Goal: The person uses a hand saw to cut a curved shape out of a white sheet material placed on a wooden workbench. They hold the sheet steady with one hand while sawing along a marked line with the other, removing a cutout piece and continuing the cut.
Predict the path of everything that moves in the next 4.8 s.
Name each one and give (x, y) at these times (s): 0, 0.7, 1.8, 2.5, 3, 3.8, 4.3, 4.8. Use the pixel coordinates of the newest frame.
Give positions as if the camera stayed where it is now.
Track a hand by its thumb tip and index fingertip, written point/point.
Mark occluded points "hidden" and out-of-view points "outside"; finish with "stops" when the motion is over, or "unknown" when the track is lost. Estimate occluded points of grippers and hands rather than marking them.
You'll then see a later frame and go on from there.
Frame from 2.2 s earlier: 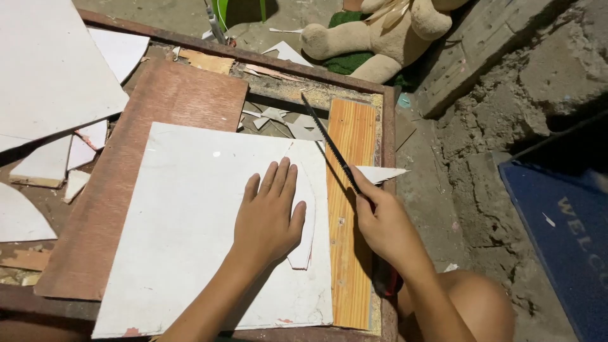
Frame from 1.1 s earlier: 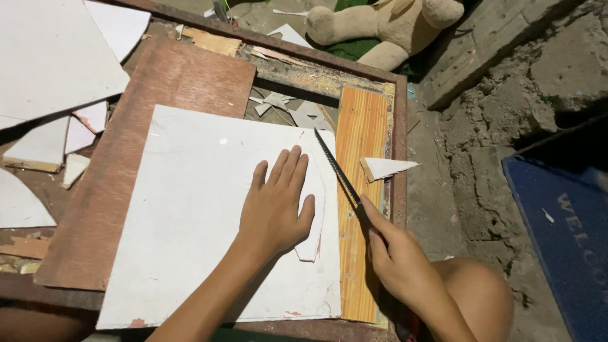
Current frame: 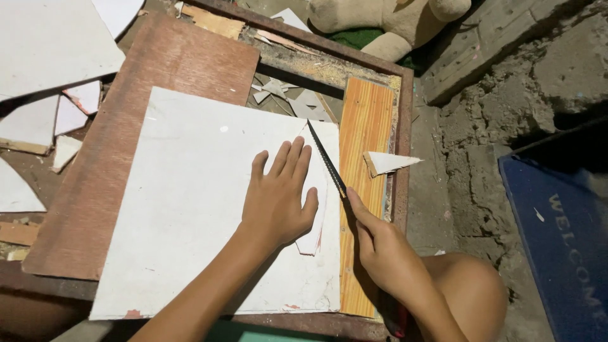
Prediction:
hand saw with red and black handle: (350, 202) (356, 216) (352, 220) (355, 217) (366, 244) (356, 216) (368, 256) (352, 240)
right hand: (360, 226)/(348, 189) (368, 246)/(355, 209) (364, 245)/(350, 206) (370, 248)/(355, 209) (381, 272)/(361, 226) (373, 249)/(353, 205) (382, 285)/(365, 238) (369, 279)/(356, 230)

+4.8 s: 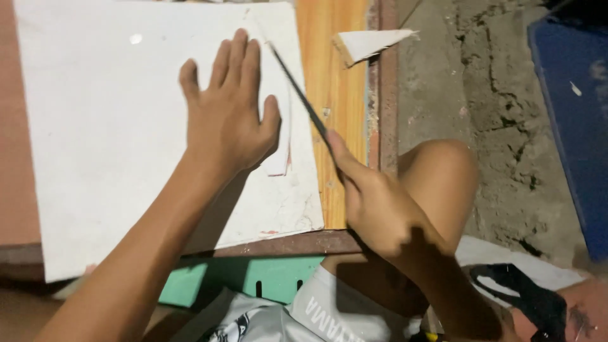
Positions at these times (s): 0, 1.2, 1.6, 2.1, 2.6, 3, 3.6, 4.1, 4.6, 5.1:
hand saw with red and black handle: (330, 145) (326, 199) (312, 204) (309, 220) (309, 235) (322, 268) (532, 241) (437, 193) (416, 191) (400, 189)
left hand: (270, 97)/(251, 41) (266, 96)/(245, 39) (271, 97)/(249, 41) (268, 100)/(245, 40) (273, 95)/(248, 37) (273, 95)/(249, 37) (269, 94)/(246, 35) (269, 91)/(250, 35) (277, 102)/(270, 53) (286, 103)/(274, 51)
right hand: (355, 185)/(333, 133) (337, 238)/(328, 186) (326, 250)/(320, 198) (365, 271)/(328, 231) (319, 291)/(316, 232) (335, 328)/(328, 273) (518, 284)/(565, 235) (425, 227)/(424, 176) unknown

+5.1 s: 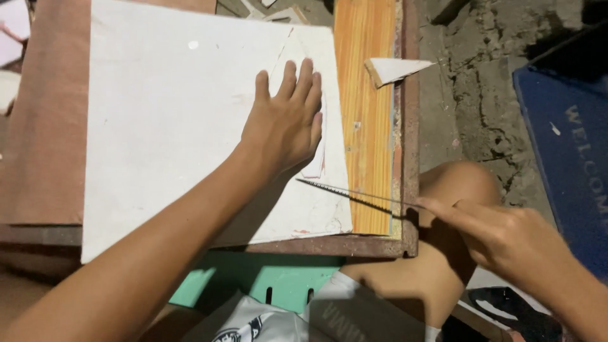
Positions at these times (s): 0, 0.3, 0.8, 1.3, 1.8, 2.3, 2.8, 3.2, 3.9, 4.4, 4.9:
hand saw with red and black handle: (416, 205) (406, 191) (413, 189) (413, 186) (426, 186) (402, 186) (439, 192) (445, 192) (478, 170) (536, 133) (224, 148)
left hand: (321, 117)/(316, 71) (321, 115)/(315, 72) (322, 118)/(317, 74) (325, 114)/(320, 74) (324, 116)/(317, 75) (323, 116)/(319, 72) (325, 117)/(321, 76) (321, 116)/(317, 72) (320, 114)/(317, 76) (370, 175)/(353, 112) (224, 202)/(237, 220)
right hand: (471, 230)/(421, 197) (472, 206)/(415, 186) (463, 198)/(424, 186) (461, 200)/(423, 188) (464, 201)/(436, 184) (449, 197)/(409, 185) (472, 208)/(436, 189) (502, 204)/(459, 183) unknown

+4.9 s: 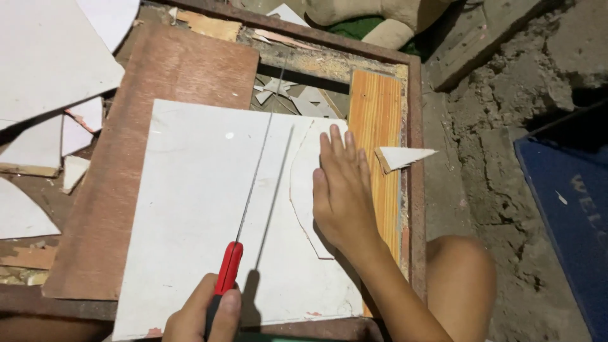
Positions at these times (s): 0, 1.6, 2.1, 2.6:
hand saw with red and black handle: (238, 233) hidden (229, 255) (226, 251)
right hand: (320, 173)/(322, 136) (312, 182)/(313, 139) (309, 179)/(310, 137) (310, 178)/(309, 136)

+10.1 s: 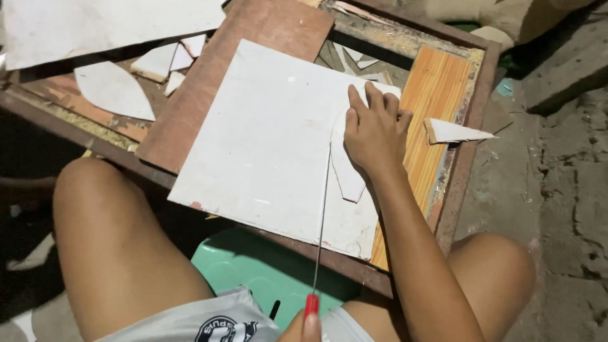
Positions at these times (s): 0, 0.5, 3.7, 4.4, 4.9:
hand saw with red and black handle: hidden (323, 272) hidden hidden (300, 105)
right hand: (352, 111)/(349, 90) (349, 110)/(347, 89) (355, 104)/(350, 84) (351, 104)/(348, 84) (358, 99)/(362, 75)

